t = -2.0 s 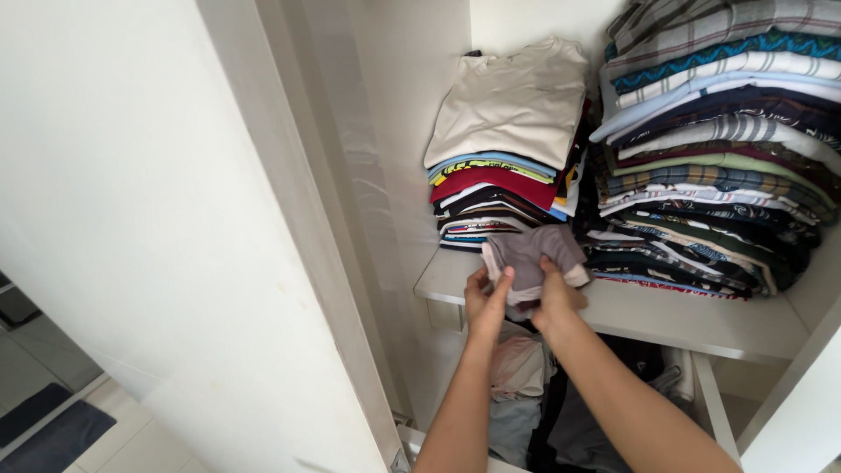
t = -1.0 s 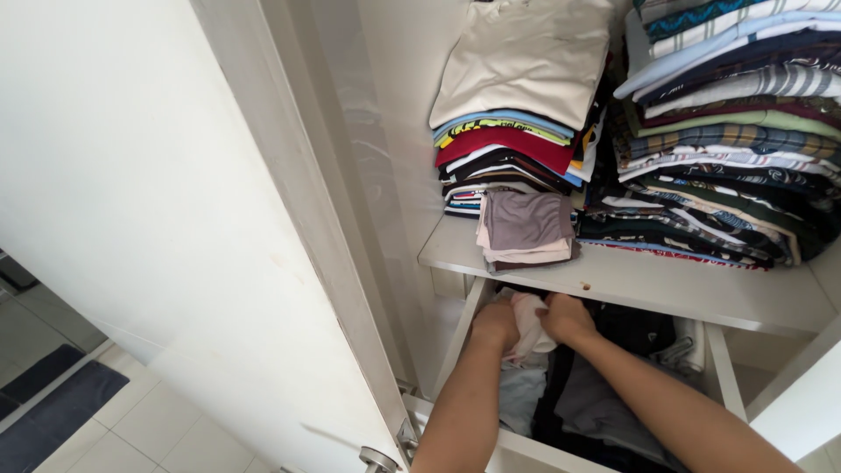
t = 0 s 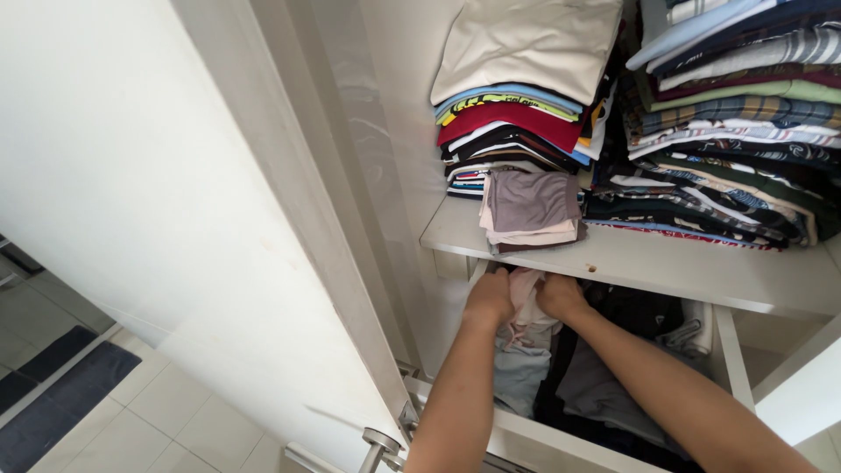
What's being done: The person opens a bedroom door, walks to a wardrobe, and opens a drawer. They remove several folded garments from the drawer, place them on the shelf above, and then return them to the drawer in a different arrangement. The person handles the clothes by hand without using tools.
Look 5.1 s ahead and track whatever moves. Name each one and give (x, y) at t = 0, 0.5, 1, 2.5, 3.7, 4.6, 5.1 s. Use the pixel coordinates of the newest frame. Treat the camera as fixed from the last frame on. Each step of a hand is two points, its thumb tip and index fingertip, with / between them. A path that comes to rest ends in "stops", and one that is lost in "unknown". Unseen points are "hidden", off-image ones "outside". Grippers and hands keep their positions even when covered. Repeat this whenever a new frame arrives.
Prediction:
pink and white face masks: (526, 305) (520, 307) (521, 320) (474, 259) (506, 270) (539, 266) (521, 298)
left hand: (513, 306)/(500, 281) (504, 296)/(504, 276) (490, 338)/(499, 322) (455, 241)/(435, 248) (490, 249)/(495, 241) (493, 313)/(492, 304) (505, 287)/(494, 275)
right hand: (535, 282)/(543, 271) (528, 300)/(537, 291) (534, 276)/(530, 292) (525, 295)/(529, 281) (528, 263)/(515, 260) (545, 262)/(548, 238) (519, 291)/(518, 284)

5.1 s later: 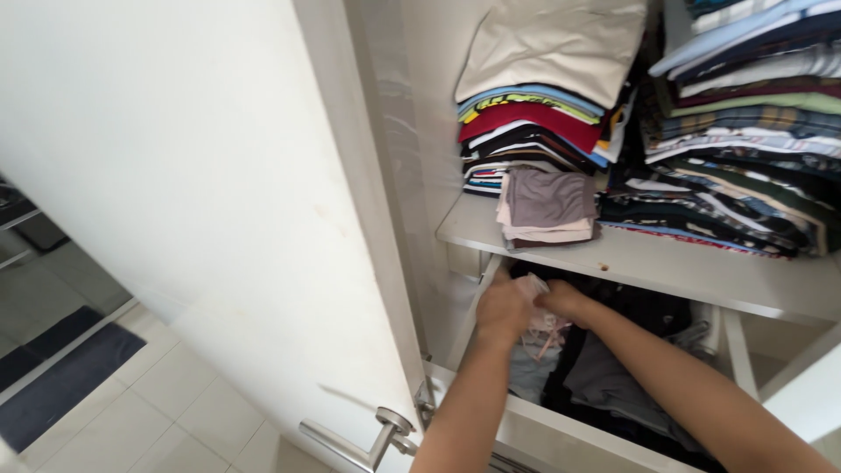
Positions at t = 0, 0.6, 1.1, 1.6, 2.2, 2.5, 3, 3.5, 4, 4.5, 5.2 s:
pink and white face masks: (536, 309) (526, 303) (519, 298) (548, 320) (533, 320) (533, 320) (510, 305) (490, 283) stops
small folded black garment: (526, 269) (520, 261) (518, 262) (557, 262) (546, 258) (578, 244) (591, 240) (610, 228) (586, 245) (572, 227) (557, 290)
left hand: (520, 297)/(508, 285) (536, 337)/(533, 318) (536, 329)/(532, 303) (538, 309)/(523, 295) (535, 257)/(531, 248) (555, 290)/(546, 274) (499, 310)/(497, 294) (547, 289)/(536, 270) (572, 295)/(562, 288) (551, 272)/(526, 259) (578, 353)/(569, 336)
right hand: (533, 303)/(530, 295) (528, 266)/(548, 257) (533, 278)/(528, 260) (572, 262)/(571, 247) (554, 249)/(555, 250) (579, 233)/(574, 231) (586, 240)/(593, 231) (602, 233)/(619, 221) (578, 252)/(587, 238) (563, 239)/(576, 221) (552, 316)/(549, 308)

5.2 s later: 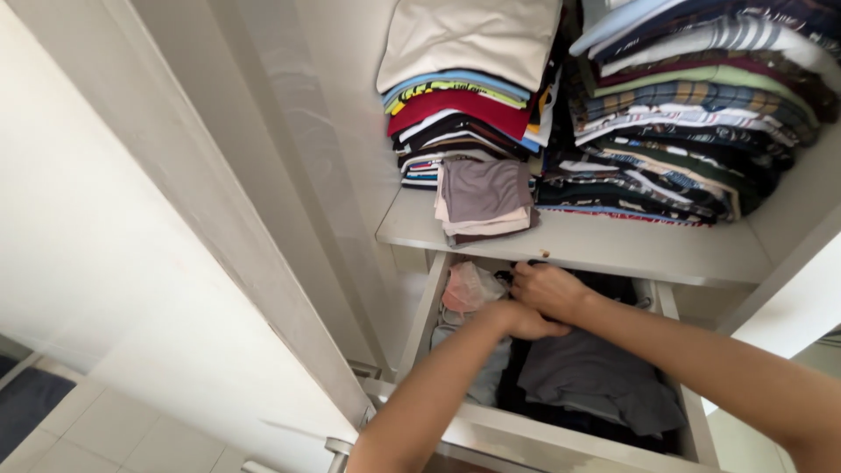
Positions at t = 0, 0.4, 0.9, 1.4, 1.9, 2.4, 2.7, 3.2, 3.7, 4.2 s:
stack of folded mauve and pink underwear: (485, 198) (485, 198) (485, 198) (485, 198) (485, 198) (503, 223) (500, 237) (497, 256) (499, 302) (507, 314)
pink and white face masks: (470, 288) (482, 293) (486, 292) (483, 286) (487, 306) (487, 306) (487, 306) (487, 306) hidden hidden
left hand: (555, 333)/(547, 316) (500, 330)/(493, 289) (502, 318)/(500, 281) (503, 328)/(498, 277) (480, 264)/(481, 272) (470, 198)/(459, 221) (461, 201)/(454, 221) (464, 233)/(479, 228) (471, 256)/(467, 235) (501, 267)/(477, 243)
right hand: (529, 298)/(526, 290) (528, 304)/(525, 301) (522, 314)/(522, 307) (514, 307)/(520, 299) (533, 246)/(552, 231) (506, 209)/(528, 218) (504, 222)/(518, 223) (521, 215)/(491, 226) (524, 237)/(495, 252) (501, 272)/(492, 283)

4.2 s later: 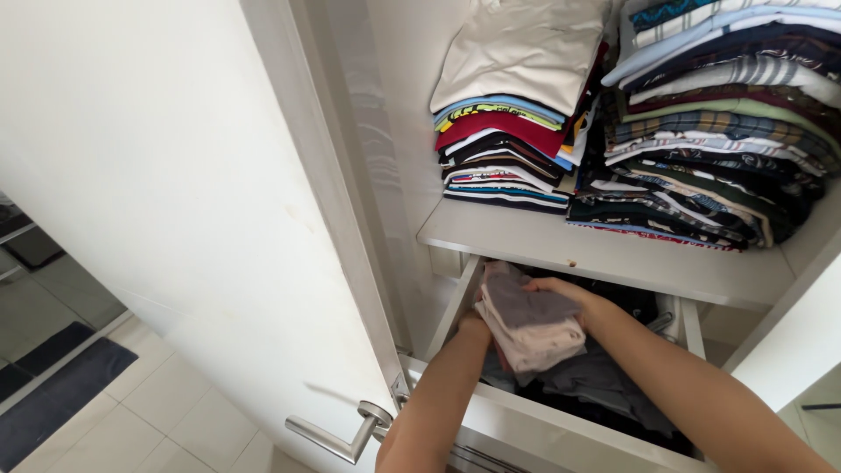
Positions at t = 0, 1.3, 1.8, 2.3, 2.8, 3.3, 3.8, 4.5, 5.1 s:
stack of folded mauve and pink underwear: (531, 319) (514, 296) (523, 302) (528, 301) (517, 301) (503, 305) stops
left hand: (523, 283)/(499, 261) (498, 313)/(493, 302) (517, 313)/(507, 285) (505, 332)/(512, 278) (500, 339)/(503, 273) (486, 332)/(484, 312) (489, 388)/(494, 346) (494, 408)/(488, 340) (520, 407)/(508, 333)
right hand: (524, 287)/(514, 299) (527, 277)/(544, 273) (535, 274)/(547, 289) (537, 342)/(521, 284) (527, 323)/(515, 274) (520, 332)/(520, 320) (510, 351)/(504, 344) (516, 386)/(517, 353) (521, 317)/(509, 289)

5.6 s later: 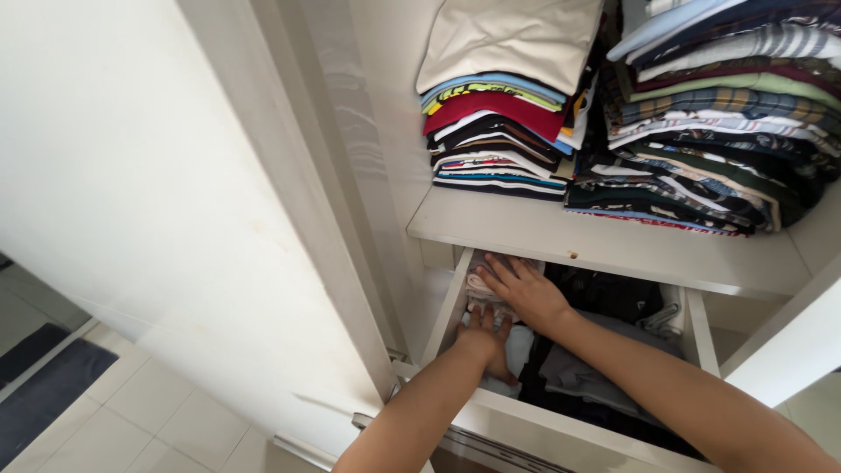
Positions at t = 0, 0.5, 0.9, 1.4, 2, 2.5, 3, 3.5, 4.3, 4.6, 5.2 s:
folded gray boxer briefs: (601, 363) (601, 363) (573, 351) (562, 272) (507, 281) (560, 367) (553, 369) (565, 340) stops
left hand: (513, 389)/(506, 314) (539, 320)/(518, 321) (540, 342)/(501, 322) (524, 238)/(506, 244) (452, 222)/(517, 224) (523, 328)/(517, 304) (526, 421)/(542, 319) (555, 317)/(541, 280) (532, 286)/(519, 288) (529, 263)/(513, 247) (520, 272)/(508, 249)
right hand: (514, 308)/(481, 268) (552, 308)/(542, 294) (563, 323)/(561, 298) (580, 265)/(601, 245) (564, 234)/(587, 212) (586, 344)/(591, 312) (542, 381)/(545, 326) (575, 308)/(570, 277) (559, 278)/(546, 271) (567, 266)/(555, 252) (546, 268)/(540, 262)

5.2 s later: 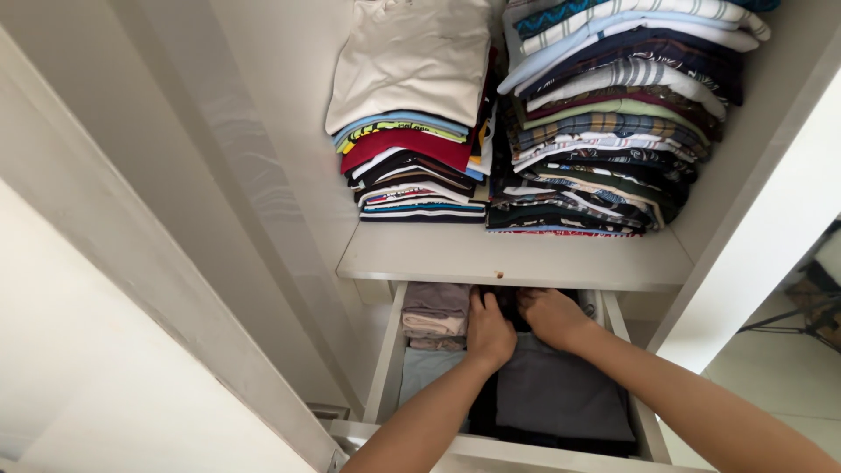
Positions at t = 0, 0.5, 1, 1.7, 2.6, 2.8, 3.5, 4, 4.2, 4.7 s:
left hand: (504, 319)/(491, 296) (493, 295)/(482, 286) (480, 297)/(479, 303) (492, 311)/(485, 310) (482, 312)/(476, 314) (484, 323)/(479, 316) (479, 342)/(465, 308) (475, 354)/(460, 304) (482, 380)/(458, 341) (523, 320)/(513, 312)
right hand: (530, 315)/(524, 309) (518, 316)/(510, 309) (512, 327)/(504, 316) (521, 333)/(505, 309) (502, 332)/(493, 306) (512, 331)/(499, 315) (532, 344)/(517, 338) (535, 331)/(519, 326) (554, 334)/(541, 329) (564, 340)/(542, 328)

